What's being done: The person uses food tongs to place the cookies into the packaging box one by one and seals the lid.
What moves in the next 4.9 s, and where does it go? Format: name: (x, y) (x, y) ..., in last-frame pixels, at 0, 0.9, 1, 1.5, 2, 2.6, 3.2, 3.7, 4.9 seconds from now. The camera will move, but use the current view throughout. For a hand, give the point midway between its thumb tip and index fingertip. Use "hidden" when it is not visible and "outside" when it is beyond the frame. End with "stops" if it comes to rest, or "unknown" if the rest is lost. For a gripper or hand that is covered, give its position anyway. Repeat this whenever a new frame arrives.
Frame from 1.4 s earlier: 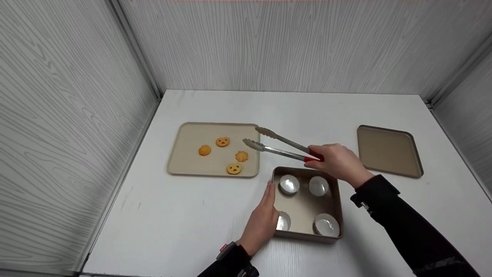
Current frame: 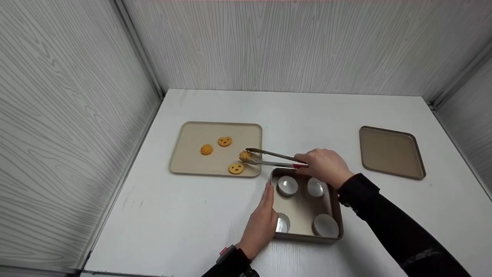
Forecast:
metal tongs with red handle: (281, 160) (287, 156) (289, 155) (314, 158) (355, 173) (364, 188) (360, 187) (359, 185) (333, 162)
flower-shaped cookie: (244, 155) (248, 146) (249, 144) (270, 141) (301, 157) (312, 178) (314, 182) stops
right hand: (297, 166) (304, 163) (306, 162) (337, 168) (382, 182) (392, 195) (382, 192) (381, 189) (355, 168)

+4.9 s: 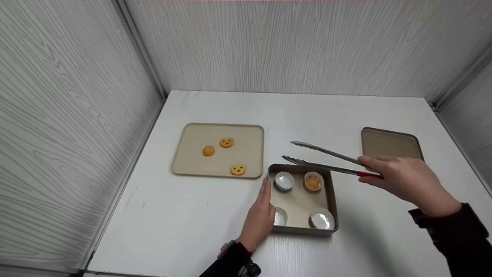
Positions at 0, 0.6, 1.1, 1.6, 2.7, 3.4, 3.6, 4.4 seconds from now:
metal tongs with red handle: (335, 163) (298, 162) (279, 165) (274, 165) (276, 162) (294, 160) (301, 161) (325, 181)
bear-face cookie: (238, 169) (238, 169) (238, 169) (239, 167) (245, 158) (259, 150) (265, 150) (285, 167)
right hand: (357, 169) (319, 166) (297, 168) (291, 166) (297, 166) (319, 169) (326, 171) (348, 192)

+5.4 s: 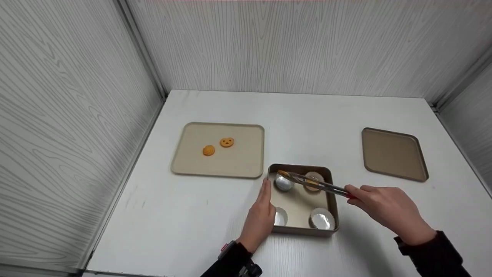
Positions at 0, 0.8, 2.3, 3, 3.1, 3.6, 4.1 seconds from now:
metal tongs with red handle: (321, 185) (323, 187) (327, 188) (329, 181) (329, 179) (318, 165) (292, 152)
right hand: (345, 194) (346, 193) (348, 192) (352, 188) (351, 187) (338, 173) (312, 157)

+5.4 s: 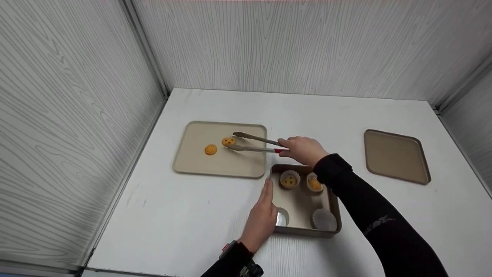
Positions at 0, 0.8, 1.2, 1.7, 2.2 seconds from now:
metal tongs with red handle: (263, 145) (267, 147) (277, 148) (293, 152) (307, 152)
bear-face cookie: (228, 142) (237, 143) (246, 143) (259, 140) (273, 140)
right hand: (278, 148) (282, 150) (294, 151) (313, 155) (331, 159)

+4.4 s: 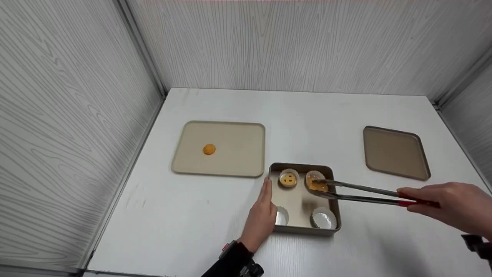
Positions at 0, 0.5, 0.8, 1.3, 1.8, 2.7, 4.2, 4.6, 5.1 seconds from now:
metal tongs with red handle: (369, 195) (373, 207) (373, 211) (371, 213) (365, 213) (357, 207) (354, 173) (329, 159) (302, 152)
bear-face cookie: (319, 185) (324, 204) (324, 211) (324, 213) (321, 214) (313, 208) stops
white fluted baking cup: (324, 219) (324, 219) (324, 219) (324, 219) (320, 217) (312, 209) stops
right hand: (401, 197) (404, 208) (402, 213) (404, 217) (393, 217) (383, 209) (379, 178) (353, 163) (323, 156)

